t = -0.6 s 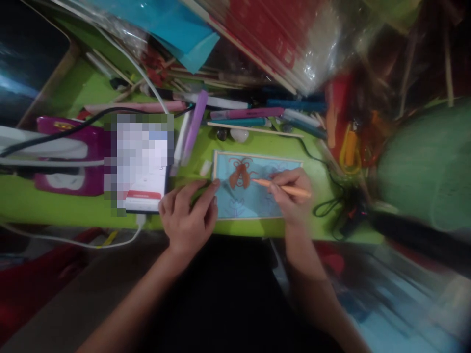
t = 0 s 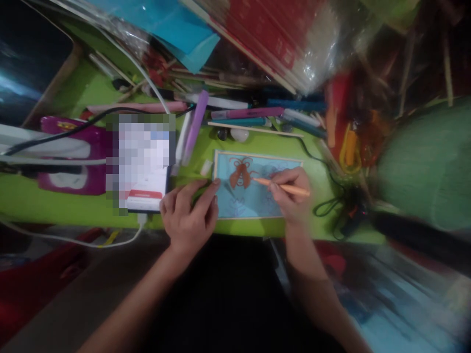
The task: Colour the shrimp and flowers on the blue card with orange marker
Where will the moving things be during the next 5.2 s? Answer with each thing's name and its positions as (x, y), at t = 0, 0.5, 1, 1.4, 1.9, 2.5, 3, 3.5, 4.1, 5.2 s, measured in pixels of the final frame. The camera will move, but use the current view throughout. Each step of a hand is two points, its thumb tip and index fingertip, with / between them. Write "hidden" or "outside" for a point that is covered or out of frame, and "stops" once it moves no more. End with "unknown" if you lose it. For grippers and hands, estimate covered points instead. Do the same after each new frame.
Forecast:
orange marker: (282, 186) (283, 186) (289, 188) (288, 187) (281, 191) (282, 190) (288, 191) (294, 188) (258, 178) (255, 180)
left hand: (209, 199)/(218, 180) (210, 199)/(218, 180) (209, 199)/(218, 180) (210, 199)/(218, 178) (211, 199)/(218, 180) (211, 198)/(218, 179) (211, 198)/(218, 180) (211, 198)/(217, 180) (220, 208)/(225, 205) (220, 209)/(225, 204)
right hand: (270, 184)/(276, 184) (271, 184)/(277, 185) (276, 184)/(282, 185) (276, 182)/(281, 183) (267, 190)/(273, 189) (270, 188)/(274, 188) (275, 188)/(280, 190) (283, 185)/(289, 186) (249, 176)/(256, 176) (243, 177)/(250, 178)

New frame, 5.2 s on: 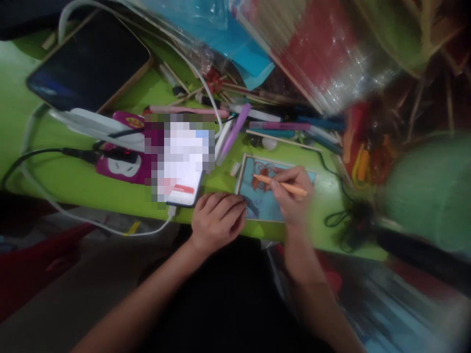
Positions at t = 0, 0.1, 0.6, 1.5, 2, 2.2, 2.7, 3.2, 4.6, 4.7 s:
orange marker: (280, 184) (280, 184) (278, 185) (282, 185) (283, 185) (282, 185) (281, 185) (281, 189) (271, 192) (274, 192)
right hand: (270, 181)/(276, 182) (269, 181)/(275, 183) (268, 182)/(274, 183) (272, 181)/(277, 184) (274, 180)/(279, 182) (272, 181)/(278, 183) (272, 181)/(277, 184) (271, 185)/(274, 188) (262, 190)/(267, 191) (264, 190)/(269, 191)

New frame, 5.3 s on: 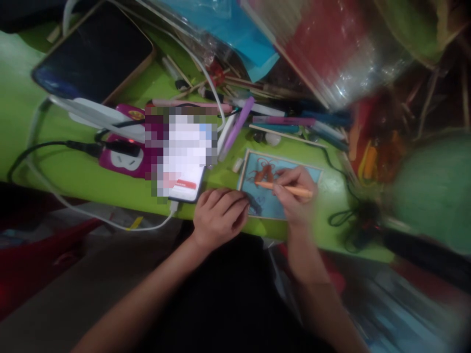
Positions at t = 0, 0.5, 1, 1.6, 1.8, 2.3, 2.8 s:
orange marker: (284, 188) (282, 189) (278, 190) (293, 188) (332, 177) (336, 210) (327, 197)
left hand: (244, 205)/(248, 203) (245, 205)/(248, 202) (245, 205)/(249, 202) (245, 205)/(248, 202) (242, 204)/(250, 198) (237, 196)/(243, 185) (233, 191)/(237, 175)
right hand: (273, 184)/(278, 187) (270, 184)/(276, 187) (267, 187)/(274, 189) (285, 185)/(290, 185) (335, 174)/(330, 171) (329, 204)/(333, 191) (316, 202)/(318, 190)

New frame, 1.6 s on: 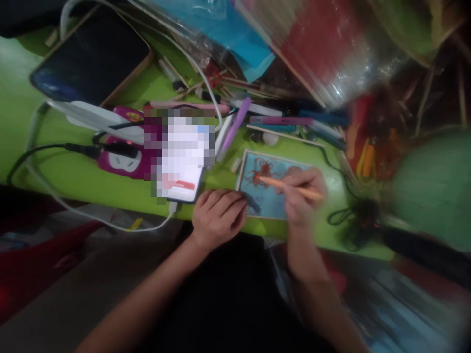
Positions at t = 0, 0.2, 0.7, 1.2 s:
orange marker: (291, 187) (329, 176) (335, 209) (325, 195)
left hand: (244, 205)/(247, 202) (241, 204)/(248, 198) (235, 196)/(241, 184) (232, 191)/(235, 175)
right hand: (283, 184)/(288, 184) (333, 173)/(327, 170) (328, 202)/(332, 190) (314, 201)/(317, 189)

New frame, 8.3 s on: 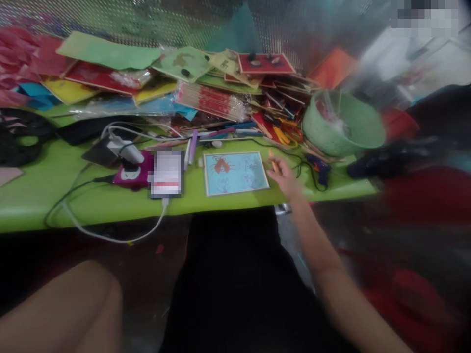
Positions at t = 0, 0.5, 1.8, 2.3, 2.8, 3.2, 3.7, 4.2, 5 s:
orange marker: (274, 165) (273, 164) (276, 152) (268, 147) (261, 157) (259, 158) stops
right hand: (266, 171)/(268, 160) (265, 171)/(268, 159) (278, 150)/(272, 150) (266, 145)/(261, 145) (257, 156)/(257, 155) (254, 158)/(255, 158) stops

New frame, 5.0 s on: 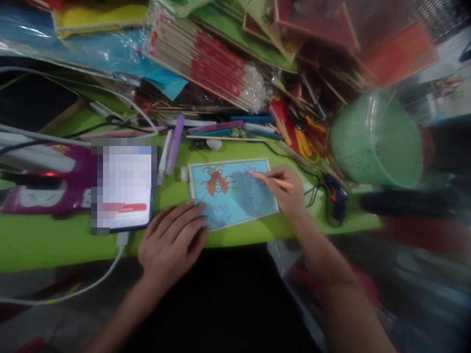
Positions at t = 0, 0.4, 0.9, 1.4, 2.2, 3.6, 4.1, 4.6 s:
right hand: (263, 180)/(265, 178) (265, 178)/(266, 177) (268, 178)/(269, 177) (272, 177)/(273, 177) (271, 176)/(272, 176) (267, 178)/(268, 177) (273, 177)/(274, 178) (272, 177)/(273, 177)

